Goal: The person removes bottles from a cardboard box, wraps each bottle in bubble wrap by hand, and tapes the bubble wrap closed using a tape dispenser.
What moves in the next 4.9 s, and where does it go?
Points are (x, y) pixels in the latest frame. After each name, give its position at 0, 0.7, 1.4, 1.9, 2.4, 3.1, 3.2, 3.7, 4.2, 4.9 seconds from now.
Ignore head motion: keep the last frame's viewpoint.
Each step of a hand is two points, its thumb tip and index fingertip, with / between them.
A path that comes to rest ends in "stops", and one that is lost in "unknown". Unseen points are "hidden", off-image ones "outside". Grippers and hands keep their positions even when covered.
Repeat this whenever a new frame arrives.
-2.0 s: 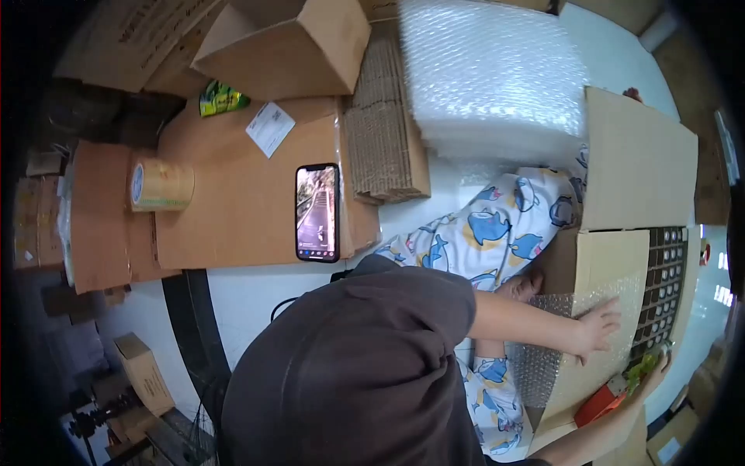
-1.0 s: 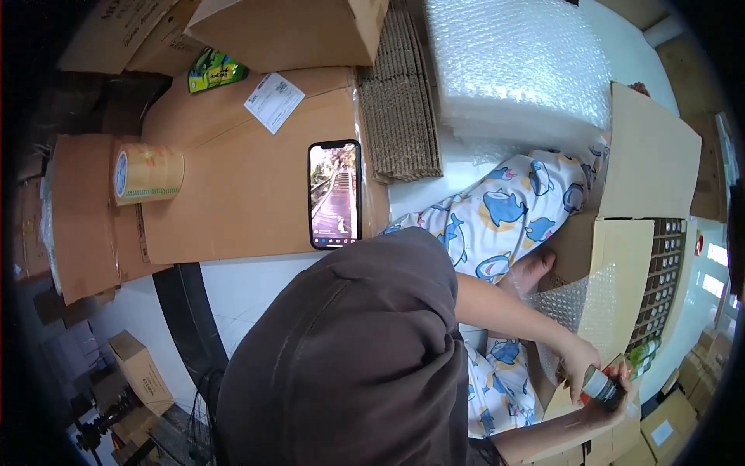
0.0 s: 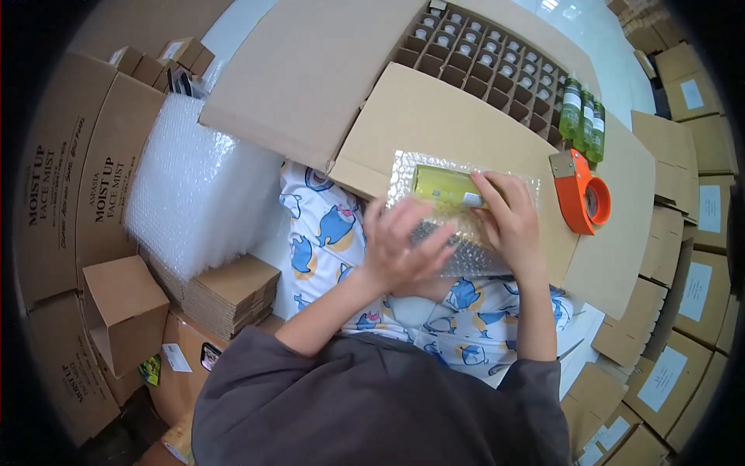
green spray bottle: (454, 189) (433, 166) (433, 165) (442, 174) (458, 143) (456, 138) (454, 137) (449, 147) (454, 154) (455, 161)
bubble wrap sheet: (466, 219) (458, 211) (464, 216) (455, 224) (462, 200) (460, 199) (462, 198) (459, 210) stops
left hand: (451, 245)/(450, 213) (460, 260)/(459, 217) (456, 235)/(451, 197) (430, 185)/(432, 148) (437, 155)/(442, 129) (430, 106)/(432, 89) (432, 110)/(433, 96) (420, 150)/(431, 126) (413, 156)/(435, 134) (396, 161)/(433, 161)
right hand: (476, 212)/(475, 175) (459, 189)/(453, 153) (458, 182)/(453, 150) (457, 183)/(466, 150) (468, 163)/(470, 129) (485, 158)/(479, 134) (486, 157)/(479, 134) (488, 163)/(490, 138) (493, 181)/(485, 153) (502, 192)/(485, 179)

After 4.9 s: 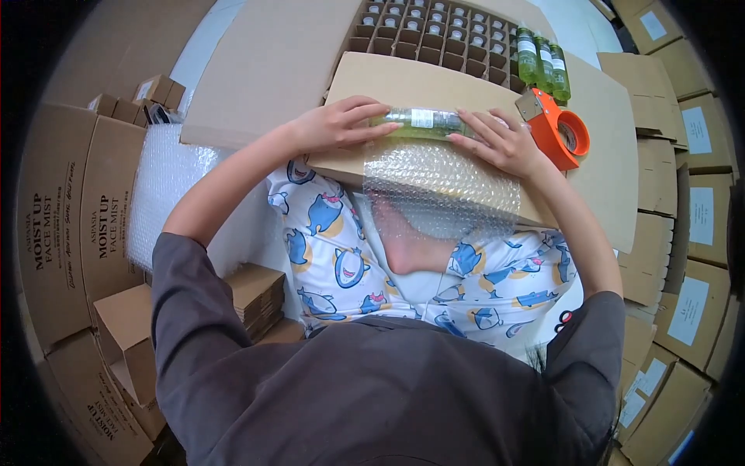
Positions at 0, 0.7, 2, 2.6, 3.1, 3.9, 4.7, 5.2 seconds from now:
green spray bottle: (419, 123) (406, 133) (400, 145) (415, 136) (413, 137) (432, 202) (453, 175) (435, 185)
bubble wrap sheet: (440, 177) (429, 184) (411, 167) (429, 153) (428, 133) (450, 224) (446, 205) (423, 228)
left hand: (365, 137)/(397, 127) (361, 151)/(387, 143) (455, 222)/(444, 184) (399, 153)/(408, 119) (403, 149)/(400, 124) (426, 190)/(439, 199) (457, 229)/(447, 175) (435, 212)/(439, 191)
right hand: (473, 144)/(452, 133) (439, 151)/(428, 125) (439, 176)/(414, 161) (434, 152)/(423, 121) (437, 148)/(426, 118) (450, 220)/(439, 182) (459, 202)/(476, 184) (538, 131)/(557, 139)

